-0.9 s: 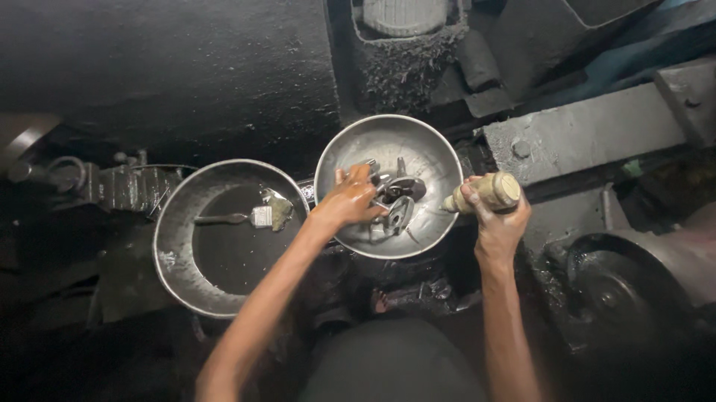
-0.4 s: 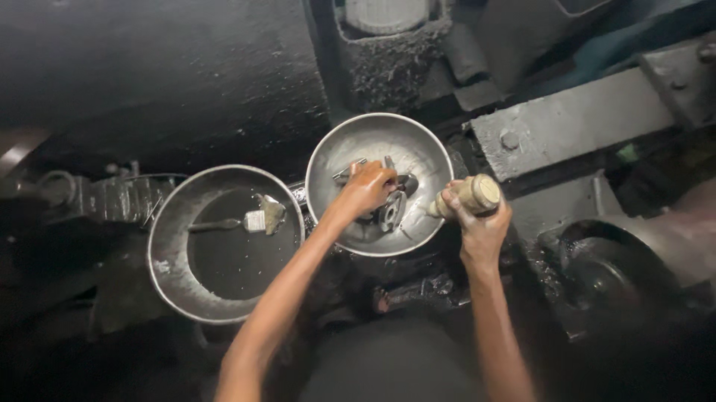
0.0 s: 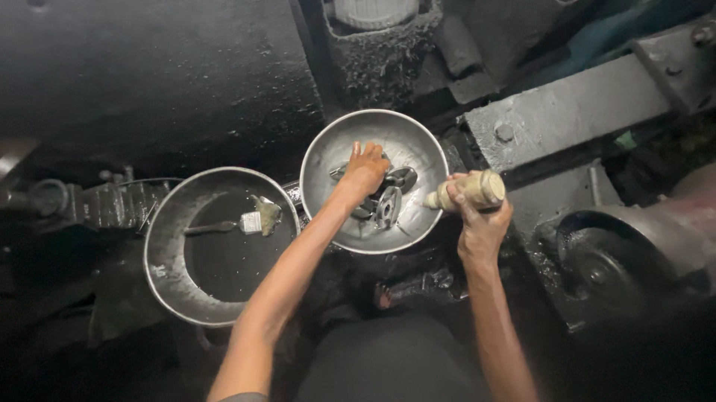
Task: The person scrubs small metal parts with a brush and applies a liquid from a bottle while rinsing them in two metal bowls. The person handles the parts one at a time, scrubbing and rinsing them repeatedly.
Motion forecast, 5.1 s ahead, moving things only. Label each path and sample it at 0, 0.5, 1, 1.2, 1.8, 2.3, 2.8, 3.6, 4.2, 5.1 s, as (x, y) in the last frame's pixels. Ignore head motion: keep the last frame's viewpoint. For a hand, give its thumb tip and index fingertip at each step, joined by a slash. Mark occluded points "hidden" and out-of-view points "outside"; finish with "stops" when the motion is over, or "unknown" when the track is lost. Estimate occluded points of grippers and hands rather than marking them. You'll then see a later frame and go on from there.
beige squeeze bottle: (469, 191) (461, 167) (429, 172) (427, 181) (440, 197) (422, 179) stops
bunch of small metal parts: (383, 195) (383, 195) (383, 195) (383, 195) (383, 195) (383, 195) (365, 198) (366, 183) (398, 78) (398, 134)
small metal ring part: hidden hidden (351, 192) (352, 196) (360, 205) hidden hidden hidden hidden hidden
left hand: (380, 169)/(384, 169) (374, 160)/(371, 153) (362, 190)/(359, 189) (364, 196)/(360, 188) (357, 195)/(370, 198) (330, 175)/(332, 180) (350, 200)/(345, 175) (352, 170)/(353, 157) (368, 69)/(342, 31) (357, 113)/(342, 98)
right hand: (450, 189)/(470, 172) (444, 169)/(461, 150) (387, 180)/(414, 157) (386, 191)/(413, 168) (395, 204)/(425, 178) (401, 186)/(427, 153) (386, 220)/(364, 182) (390, 185)/(369, 164) (403, 82)/(395, 65) (408, 137)/(394, 123)

